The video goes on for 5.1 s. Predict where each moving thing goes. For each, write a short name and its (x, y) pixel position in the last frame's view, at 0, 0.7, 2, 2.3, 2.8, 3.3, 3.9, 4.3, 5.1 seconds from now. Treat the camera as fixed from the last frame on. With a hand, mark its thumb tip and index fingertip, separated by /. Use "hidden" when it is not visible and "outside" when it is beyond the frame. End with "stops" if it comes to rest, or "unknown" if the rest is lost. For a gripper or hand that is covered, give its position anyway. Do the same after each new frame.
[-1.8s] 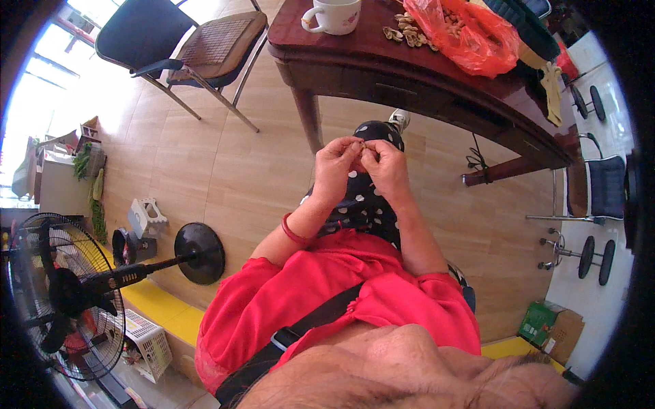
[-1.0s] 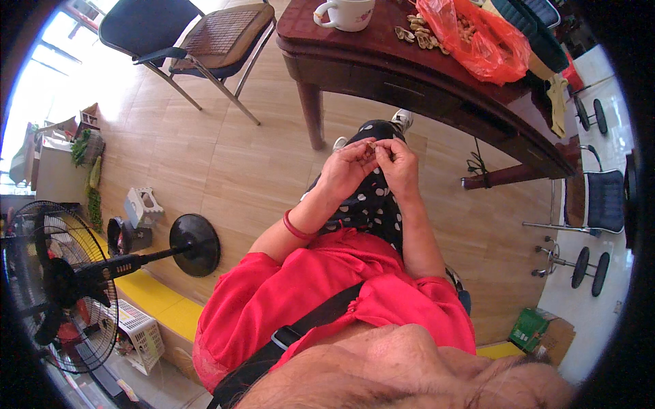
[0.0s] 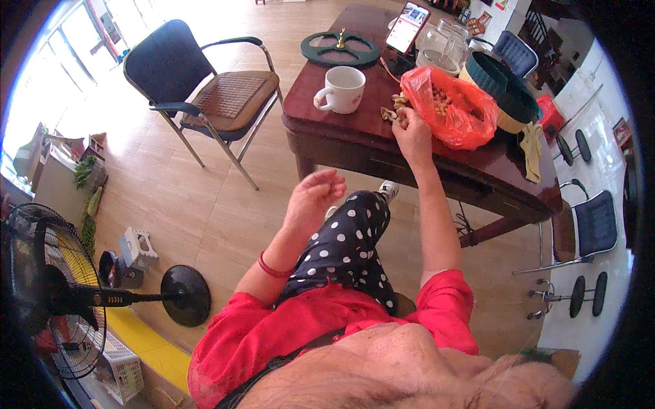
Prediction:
left hand: (329, 184)/(334, 171) (349, 68)/(350, 62) (329, 218)/(327, 215) (327, 207)/(324, 205) (316, 198)/(316, 197) (318, 202)/(316, 201) (318, 201)/(317, 201) (320, 206)/(319, 207) (320, 206)/(319, 203)
right hand: (398, 120)/(401, 114) (402, 115)/(403, 112) (331, 193)/(317, 199) (332, 195)/(319, 195) (326, 199)/(323, 198) (327, 198)/(323, 199) (325, 200)/(323, 200) (326, 201)/(327, 205) (321, 209)/(319, 206)

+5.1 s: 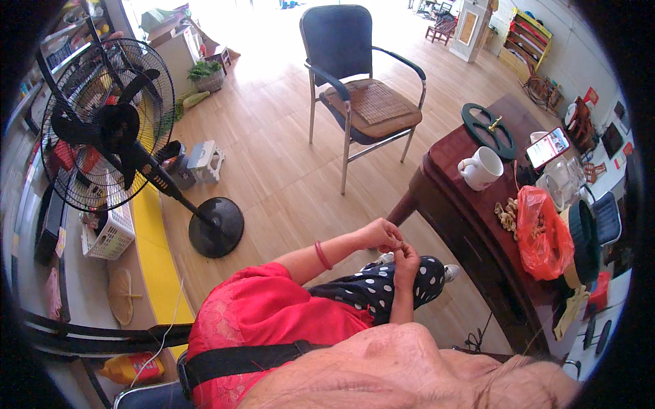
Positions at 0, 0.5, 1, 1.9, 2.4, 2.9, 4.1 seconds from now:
peanut in shell: (400, 245) (400, 247) (399, 246) (401, 245) (392, 245) (409, 246) (512, 205)
left hand: (401, 245)/(401, 243) (404, 242)/(401, 246) (402, 238)/(402, 242) (399, 235)/(401, 240) (396, 237)/(402, 241) (394, 232)/(402, 236) (497, 145)/(502, 146)
right hand: (397, 248)/(396, 244) (401, 249)/(397, 247) (400, 248)/(399, 245) (403, 248)/(403, 244) (395, 250)/(397, 244) (419, 250)/(416, 246) (509, 211)/(514, 205)

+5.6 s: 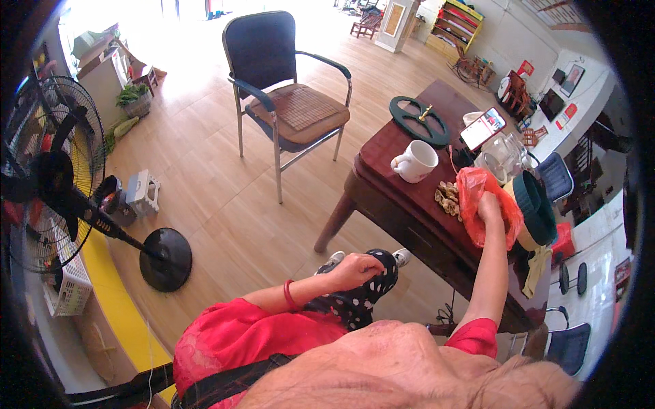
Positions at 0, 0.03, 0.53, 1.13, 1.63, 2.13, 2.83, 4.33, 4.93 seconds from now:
handful of peanuts: hidden hidden hidden (499, 199) (387, 268) (388, 285) (375, 299) (393, 303) (393, 300)
peanut in shell: hidden hidden hidden hidden hidden (385, 274) (378, 282) (383, 292) (384, 287)
left hand: (378, 271)/(381, 269) (379, 272)/(381, 269) (379, 274)/(382, 272) (384, 280)/(386, 278) (369, 263)/(372, 260) (376, 277)/(378, 271) (377, 277)/(376, 278) (380, 287)/(383, 287) (381, 286)/(386, 284)
right hand: (480, 200)/(480, 198) (481, 200)/(481, 198) (482, 197)/(482, 193) (505, 187)/(504, 181) (393, 264)/(388, 258) (398, 279)/(393, 271) (385, 289)/(382, 277) (383, 292)/(383, 293) (385, 289)/(383, 291)

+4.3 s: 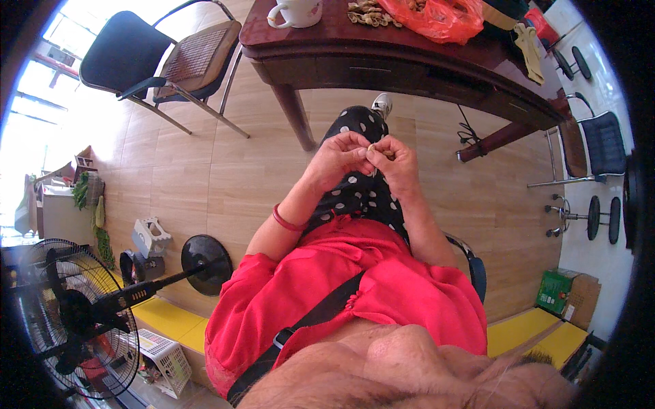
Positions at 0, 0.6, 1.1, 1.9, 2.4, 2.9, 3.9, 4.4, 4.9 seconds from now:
handful of peanuts: (389, 155) (388, 153) (389, 153) hidden hidden hidden hidden (387, 123) (371, 129)
peanut in shell: hidden hidden hidden hidden hidden hidden hidden (385, 133) (366, 138)
left hand: (363, 148)/(367, 146) (364, 146)/(369, 140) (364, 146)/(369, 141) (358, 142)/(369, 137) (358, 142)/(368, 137) (359, 140)/(369, 138) outside (362, 130)/(360, 124) (360, 142)/(359, 140)
right hand: (369, 151)/(372, 152) (371, 146)/(370, 149) (372, 150)/(370, 148) (375, 152)/(371, 142) (378, 146)/(375, 144) (377, 144)/(376, 142) (364, 77)/(359, 82) (398, 107)/(383, 99) (380, 116)/(368, 115)

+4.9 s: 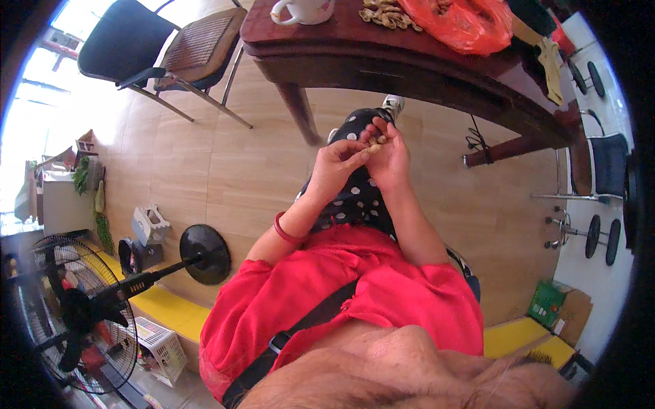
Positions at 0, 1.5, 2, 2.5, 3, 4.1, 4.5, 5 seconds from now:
handful of peanuts: (380, 139) hidden hidden (393, 169) (394, 165) hidden hidden hidden
left hand: (368, 153)/(366, 150) (368, 158)/(374, 148) (369, 158)/(374, 150) (361, 146)/(365, 139) (363, 150)/(368, 145) (370, 156)/(374, 148) (364, 151)/(369, 149) (355, 144)/(369, 142)
right hand: (391, 126)/(378, 123) (372, 156)/(377, 160) (391, 144)/(385, 141) (369, 162)/(373, 151) (370, 160)/(372, 153) (370, 160)/(373, 155) (368, 155)/(368, 150) (375, 157)/(371, 149)

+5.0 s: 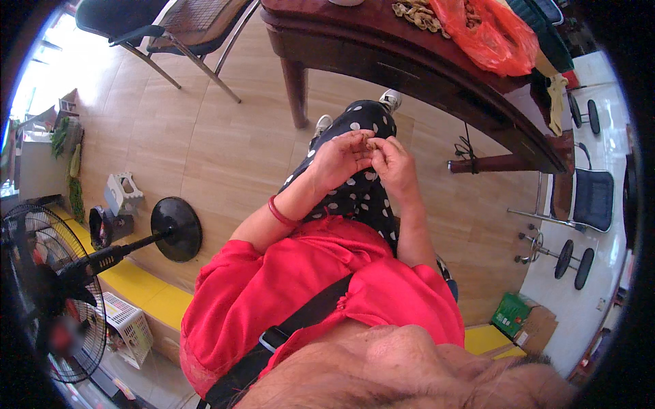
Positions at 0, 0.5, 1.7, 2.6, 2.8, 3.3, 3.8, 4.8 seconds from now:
handful of peanuts: hidden hidden (386, 158) hidden hidden (395, 135) (379, 145) hidden
peanut in shell: hidden hidden hidden hidden hidden (390, 137) (368, 142) (372, 144)
left hand: (357, 134)/(372, 134) (350, 136)/(369, 132) (360, 145)/(370, 141) outside outside (374, 137)/(371, 129) (366, 148)/(363, 140) (365, 140)/(364, 137)
right hand: (376, 151)/(373, 142) (374, 153)/(370, 142) (375, 151)/(372, 141) (409, 63)/(398, 61) (391, 105)/(379, 104) (420, 119)/(392, 102) (394, 127)/(366, 114) (371, 145)/(373, 141)

